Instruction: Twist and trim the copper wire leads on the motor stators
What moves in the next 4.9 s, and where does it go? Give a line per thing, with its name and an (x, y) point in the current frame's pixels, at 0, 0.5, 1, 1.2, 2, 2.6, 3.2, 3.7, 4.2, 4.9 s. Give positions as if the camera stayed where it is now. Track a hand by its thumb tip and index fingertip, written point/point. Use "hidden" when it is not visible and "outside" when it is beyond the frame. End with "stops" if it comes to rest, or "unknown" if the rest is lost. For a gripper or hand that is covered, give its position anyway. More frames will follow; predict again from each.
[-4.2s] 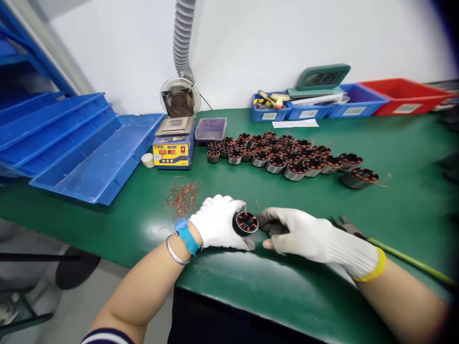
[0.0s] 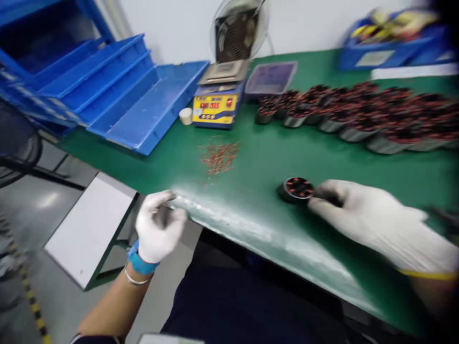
copper-wound motor stator: (297, 190) (312, 192) (307, 192) (305, 188) (301, 186) (306, 186) (309, 194) (314, 197) (311, 187) (360, 197)
left hand: (183, 207)/(173, 192) (336, 209)/(337, 164) (331, 211)/(322, 154) (318, 205)/(315, 147) (314, 206)/(323, 163) (323, 199)/(326, 181) (316, 200)/(320, 194) (319, 200)/(318, 195) (339, 203)/(329, 153) (367, 220)/(331, 205)
right hand: (318, 197)/(321, 204) (353, 202)/(354, 203) (358, 189)/(361, 186) (322, 204)/(323, 166) (331, 197)/(346, 161) (329, 195)/(317, 203) (347, 207)/(334, 212) (325, 202)/(322, 208) (322, 196)/(333, 215) (398, 195)/(373, 218)

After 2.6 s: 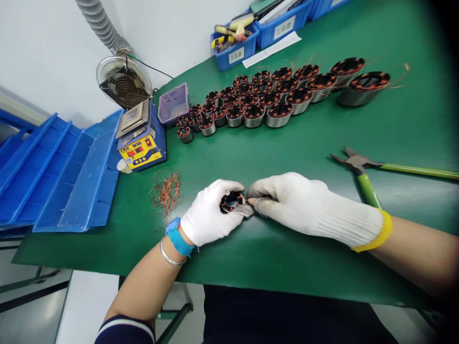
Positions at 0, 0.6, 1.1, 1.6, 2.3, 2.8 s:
copper-wound motor stator: (232, 203) (240, 206) (246, 206) (234, 203) (246, 222) (243, 211)
left hand: (249, 209)/(243, 190) (247, 210)/(247, 203) (250, 208)/(248, 202) (253, 215)/(231, 166) (252, 253)/(231, 242) (265, 273)/(250, 257)
right hand: (254, 199)/(254, 207) (272, 203)/(270, 207) (250, 211)/(257, 212) (245, 208)/(263, 219) (259, 218)/(273, 226) (260, 210)/(271, 223)

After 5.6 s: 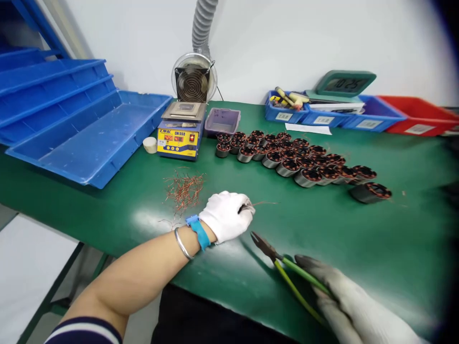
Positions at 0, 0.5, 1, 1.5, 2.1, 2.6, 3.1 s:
copper-wound motor stator: (242, 208) (244, 208) (241, 207) (242, 207) (227, 214) (234, 218) hidden
green-handled cutting pliers: hidden (252, 271) (294, 246) (268, 227) (372, 283) stops
left hand: (249, 209)/(249, 212) (250, 209)/(251, 211) (250, 208)/(251, 211) (248, 208)/(249, 212) (233, 173)/(230, 174) (232, 171)/(240, 172) (231, 175)/(231, 166)

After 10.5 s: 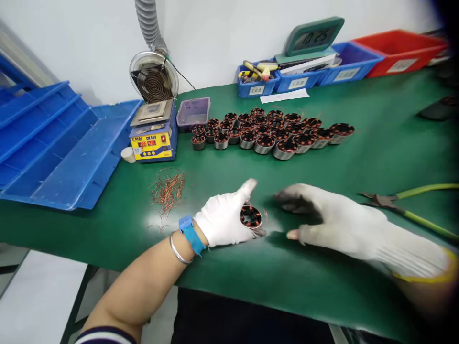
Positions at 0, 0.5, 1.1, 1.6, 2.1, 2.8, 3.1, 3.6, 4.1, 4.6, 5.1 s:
copper-wound motor stator: (250, 218) (256, 215) (262, 212) (261, 214) (258, 216) (244, 210) (247, 212) (247, 217) (249, 220) (248, 219) (245, 219)
left hand: (267, 235)/(256, 180) (265, 237)/(256, 187) (274, 226)/(255, 183) (282, 228)/(257, 173) (276, 230)/(246, 167) (259, 226)/(251, 174) (262, 228)/(256, 180) (266, 231)/(264, 199) (270, 238)/(266, 209) (270, 238)/(263, 210) (269, 238)/(261, 207)
right hand: (280, 227)/(268, 199) (279, 236)/(269, 213) (282, 205)/(288, 213) (276, 198)/(279, 202) (279, 209)/(281, 216) (273, 217)/(266, 214) (283, 209)/(279, 187) (268, 217)/(270, 229) (283, 221)/(287, 224) (282, 224)/(274, 220) (268, 222)/(260, 220)

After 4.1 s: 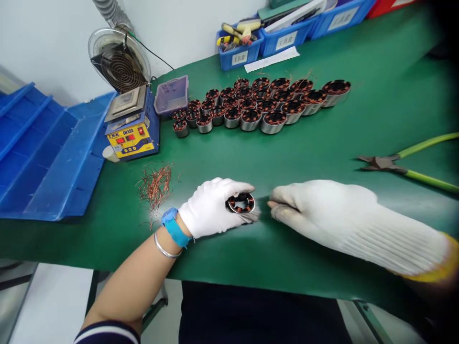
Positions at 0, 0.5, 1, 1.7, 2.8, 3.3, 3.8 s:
copper-wound motor stator: (241, 204) (240, 203) (237, 203) (248, 209) (250, 194) (255, 213) (258, 227)
left hand: (258, 221)/(253, 191) (259, 221)/(250, 192) (257, 221)/(248, 190) (253, 211)/(252, 207) (261, 217)/(249, 183) (237, 183)/(257, 210) unknown
right hand: (272, 201)/(277, 204) (271, 204)/(265, 201) (257, 204)/(250, 203) (274, 207)/(264, 182) (265, 208)/(273, 221) (274, 214)/(293, 232) (275, 223)/(286, 239)

